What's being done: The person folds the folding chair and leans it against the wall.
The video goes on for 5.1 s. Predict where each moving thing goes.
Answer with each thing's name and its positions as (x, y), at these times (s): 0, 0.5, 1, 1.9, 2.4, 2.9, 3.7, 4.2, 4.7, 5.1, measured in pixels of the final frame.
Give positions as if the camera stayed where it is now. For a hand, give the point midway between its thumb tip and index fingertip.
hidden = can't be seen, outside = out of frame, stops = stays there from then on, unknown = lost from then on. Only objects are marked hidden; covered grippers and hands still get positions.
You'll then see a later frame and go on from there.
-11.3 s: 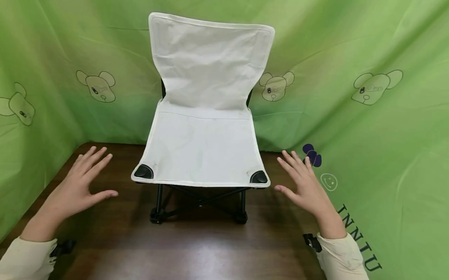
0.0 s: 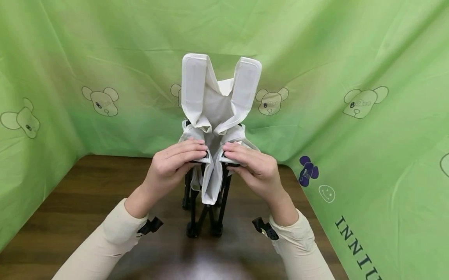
left hand: (215, 158) (216, 158) (214, 157) (184, 159) (183, 174) (190, 187) (200, 198) (204, 202) stops
right hand: (238, 161) (235, 160) (233, 158) (264, 155) (267, 166) (258, 176) (243, 191) (236, 198) (233, 202) (231, 201)

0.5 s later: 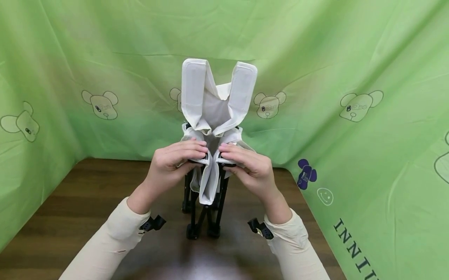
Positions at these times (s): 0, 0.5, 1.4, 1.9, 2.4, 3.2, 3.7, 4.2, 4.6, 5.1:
left hand: (215, 160) (213, 160) (183, 162) (182, 177) (189, 190) (199, 201) (203, 204) stops
right hand: (234, 162) (231, 160) (262, 157) (265, 168) (257, 178) (242, 194) (235, 201) (232, 204) stops

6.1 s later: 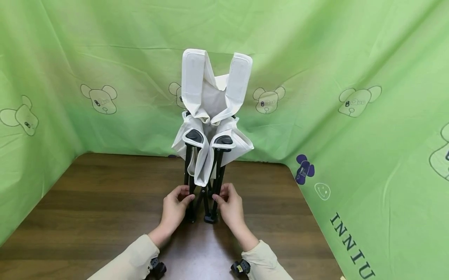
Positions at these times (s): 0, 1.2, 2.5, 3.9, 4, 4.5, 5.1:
left hand: (205, 192) (206, 188) (207, 187) (207, 184) (208, 183) stops
right hand: (228, 194) (227, 188) (228, 187) (229, 184) stops

